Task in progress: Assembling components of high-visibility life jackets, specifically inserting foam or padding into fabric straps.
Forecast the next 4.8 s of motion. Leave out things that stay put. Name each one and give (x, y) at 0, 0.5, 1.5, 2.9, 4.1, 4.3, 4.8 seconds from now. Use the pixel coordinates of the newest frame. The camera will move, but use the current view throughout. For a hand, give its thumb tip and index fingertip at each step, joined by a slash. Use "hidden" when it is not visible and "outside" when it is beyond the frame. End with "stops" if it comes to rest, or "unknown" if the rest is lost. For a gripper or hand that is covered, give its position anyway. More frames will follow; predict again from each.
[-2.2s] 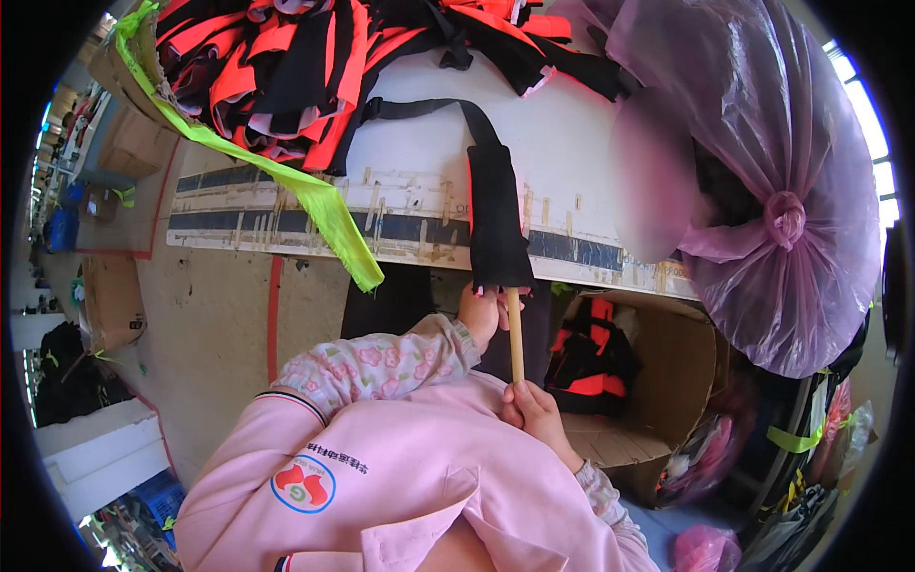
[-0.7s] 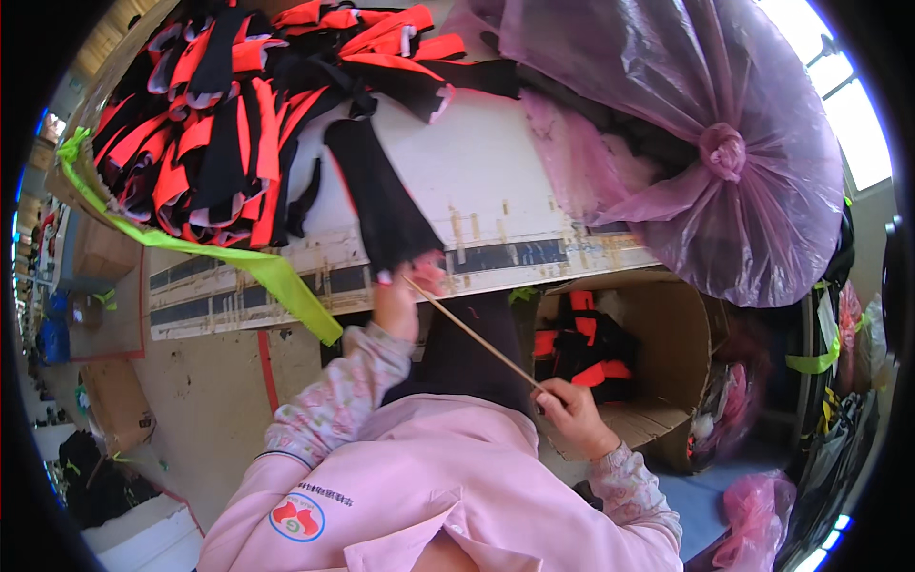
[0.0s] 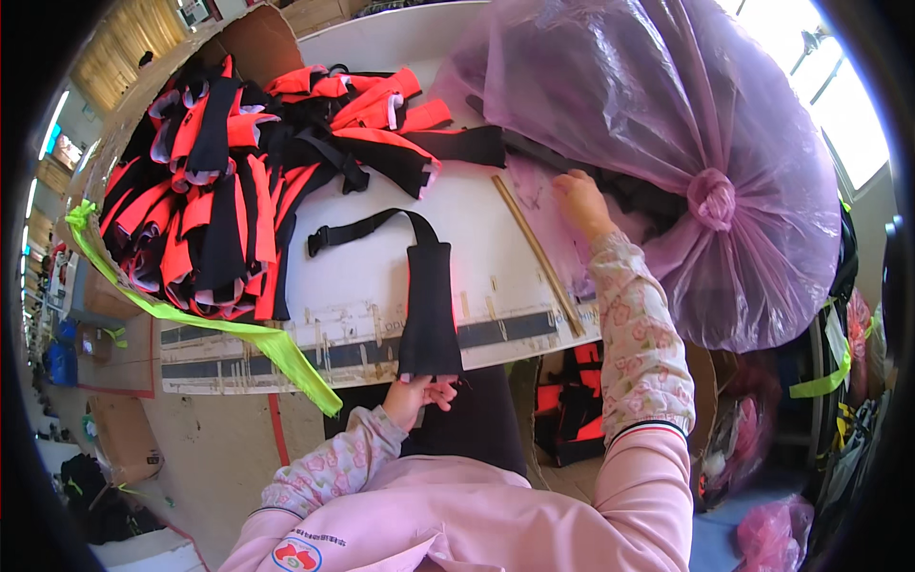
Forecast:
black and orange fabric sleeve with buckle strap: (430, 310) (435, 315) (431, 299) (438, 326) (439, 321) (450, 323) (447, 313)
gray foam pad: hidden (518, 172) (426, 402) (433, 402) hidden hidden hidden
left hand: (432, 369)/(450, 377) (438, 374)/(453, 382) (445, 354)/(460, 346) (454, 394)/(453, 375) (447, 368)/(458, 370) (459, 381)/(462, 369) (460, 380)/(459, 380)
right hand: (560, 193)/(560, 185) (544, 196)/(543, 188) (486, 441)/(445, 408) (451, 405)/(440, 388) (448, 389)/(448, 386) (447, 400)/(444, 390) (443, 386)/(446, 391)

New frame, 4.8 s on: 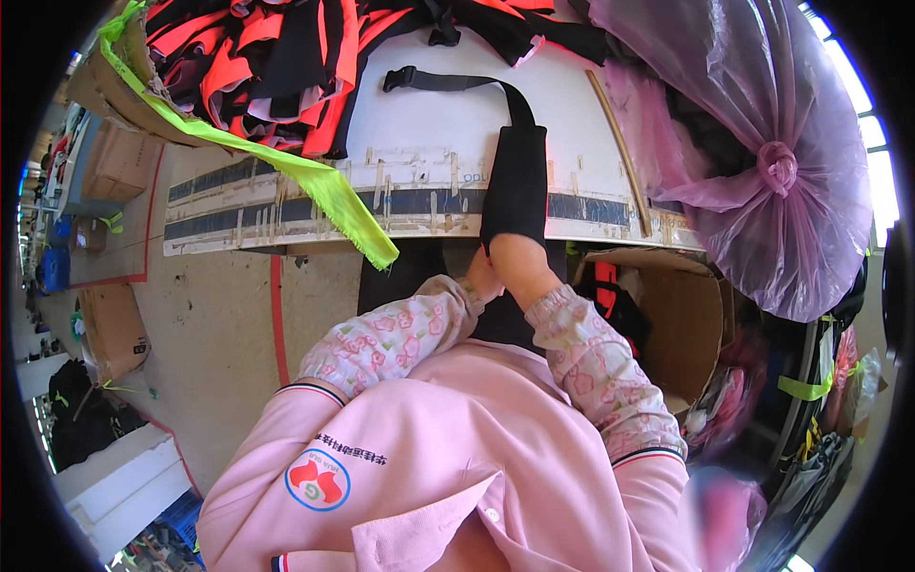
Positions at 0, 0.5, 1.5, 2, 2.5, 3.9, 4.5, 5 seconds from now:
black and orange fabric sleeve with buckle strap: (516, 186) (514, 192) (503, 181) (499, 187) (499, 184) (493, 177) stops
left hand: (519, 256)/(516, 256) (518, 258)/(510, 228) (508, 244)/(507, 247) (500, 254)/(498, 252) (498, 245)/(504, 260) (502, 238)/(509, 248) (500, 246)/(511, 248) (488, 229)/(501, 243)
right hand: (494, 262)/(496, 268) (498, 269)/(500, 271) (476, 243)/(487, 251) (473, 253)/(479, 257) (483, 246)/(485, 253) (517, 243)/(501, 214) (511, 244)/(496, 235) (506, 265)/(497, 251)

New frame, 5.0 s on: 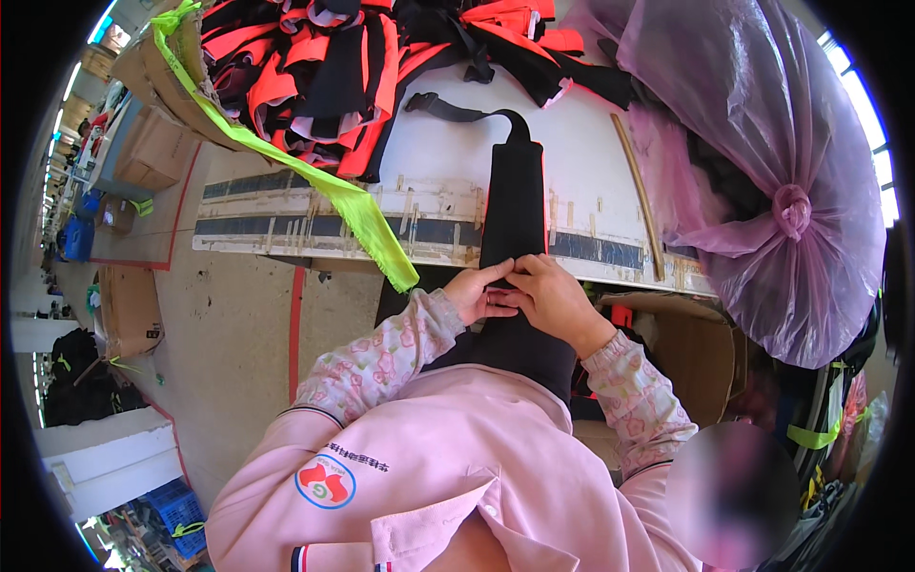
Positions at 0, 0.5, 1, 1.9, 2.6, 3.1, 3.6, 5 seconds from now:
black and orange fabric sleeve with buckle strap: (515, 204) (505, 213) (515, 221) (567, 197) (519, 200) (493, 147) (495, 160) (531, 204)
flat wooden stick: (640, 193) (640, 193) (640, 193) (640, 193) (636, 183) (591, 269) (577, 276) (544, 241)
left hand: (506, 261)/(517, 275) (513, 278)/(514, 289) (518, 277)/(516, 292) (482, 210)/(521, 222) (518, 165)/(523, 160) (446, 105)/(461, 103) (462, 118)/(472, 118) (531, 171)/(528, 165)
right hand: (520, 296)/(512, 282) (489, 247)/(510, 197) (499, 191)/(518, 152) (605, 253)/(610, 227) (663, 248)/(664, 235) (639, 340)/(630, 346) (634, 333)/(633, 334) (572, 304)/(563, 307)

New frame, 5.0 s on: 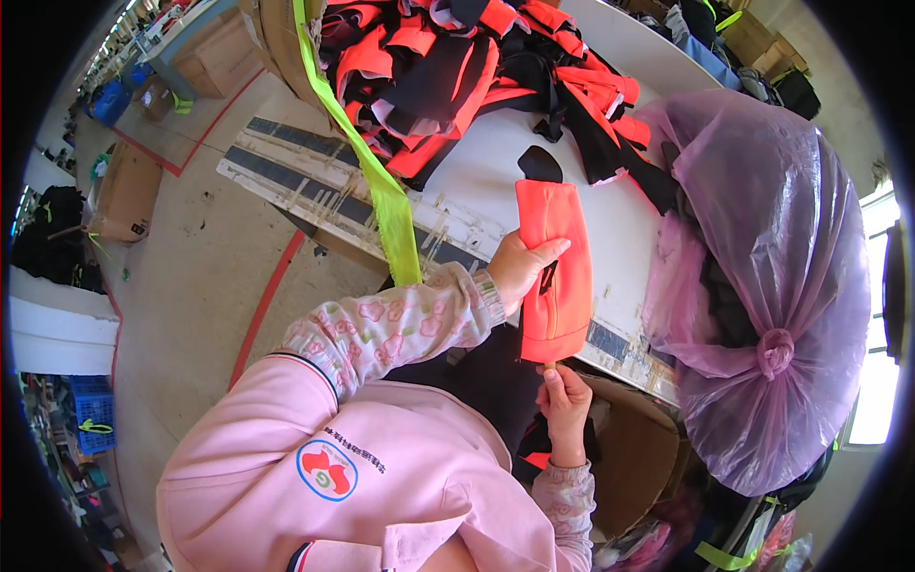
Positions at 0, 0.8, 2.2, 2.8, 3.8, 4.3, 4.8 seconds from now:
flat wooden stick: (549, 307) (546, 300) (651, 264) (651, 281) stops
black and orange fabric sleeve with buckle strap: (589, 136) (589, 136) (595, 127) (603, 266) (552, 268) (546, 271) (546, 273)
left hand: (567, 243)/(565, 236) (547, 251)/(548, 238) (594, 171)/(580, 150) (535, 293)/(545, 274) (509, 314)/(514, 330) stops
right hand: (553, 371)/(543, 372) (562, 375)/(554, 373) (647, 324)/(661, 312) (574, 312)/(579, 284) (535, 326)/(549, 293) (540, 327)/(546, 300) (531, 329)/(543, 300)

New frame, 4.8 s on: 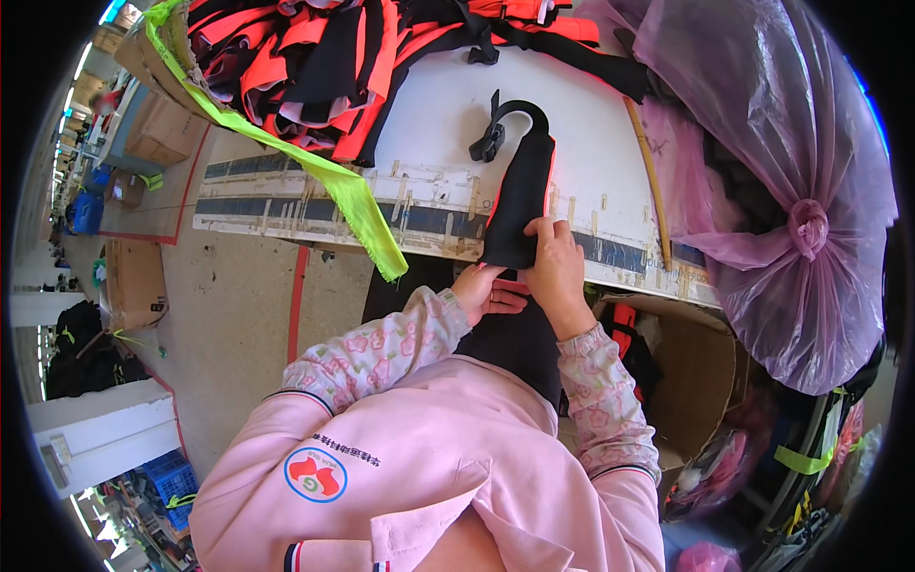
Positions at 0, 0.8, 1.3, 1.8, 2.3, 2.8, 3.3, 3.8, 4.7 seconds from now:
flat wooden stick: (652, 179) (652, 179) (652, 179) (652, 179) (641, 173) (619, 240) (570, 365) (542, 276) (543, 303)
black and orange fabric sleeve with buckle strap: (520, 203) (511, 203) (511, 210) (517, 211) (521, 218) (526, 220) (523, 220) (525, 226) (526, 216)
left hand: (507, 261)/(518, 268) (508, 261)/(522, 272) (506, 271)/(520, 274) (514, 270)/(531, 273) (522, 275)/(538, 277) (525, 273)/(540, 276) (524, 275)/(537, 275) (529, 290)/(539, 295) (533, 276)/(547, 281)
right hand: (535, 266)/(535, 232) (526, 256)/(534, 207) (489, 215)/(520, 172) (600, 214)/(616, 190) (673, 241)/(677, 237) (661, 323)/(661, 318) (599, 434)/(585, 445) (556, 332)/(547, 352) (548, 366)/(533, 380)

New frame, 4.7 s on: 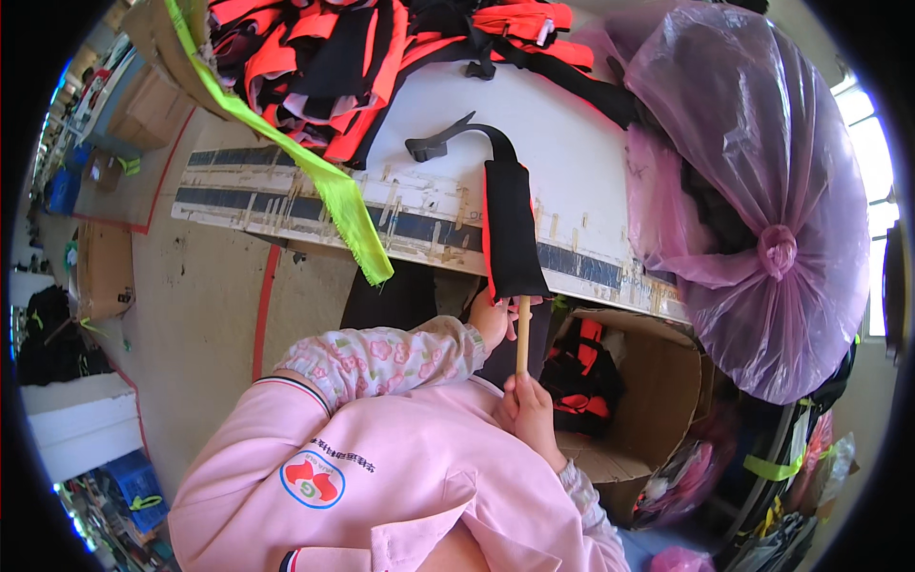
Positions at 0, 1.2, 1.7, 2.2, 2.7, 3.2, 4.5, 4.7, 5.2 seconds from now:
flat wooden stick: (523, 315) (522, 275) (613, 246) stops
black and orange fabric sleeve with buckle strap: (512, 230) (494, 179) (515, 203) (511, 201) (522, 193) (517, 194) (521, 234) (518, 235) (511, 230)
gray foam pad: hidden hidden hidden (707, 211) (541, 327) (532, 294) hidden hidden hidden
left hand: (514, 288)/(527, 293) (490, 242)/(502, 250) (500, 254)/(505, 271) (495, 255)/(505, 271) (515, 252)/(524, 253) (510, 259)/(519, 259) (505, 301)/(514, 289) (506, 301)/(513, 288) (509, 305)/(509, 308)
right hand: (527, 374)/(513, 388) (542, 353)/(541, 360) (671, 266)/(680, 260) (706, 221)/(706, 217) (606, 360)/(616, 351) (569, 334)/(571, 337) (501, 320)/(506, 312) (497, 320)/(503, 309) (489, 312)/(492, 319)

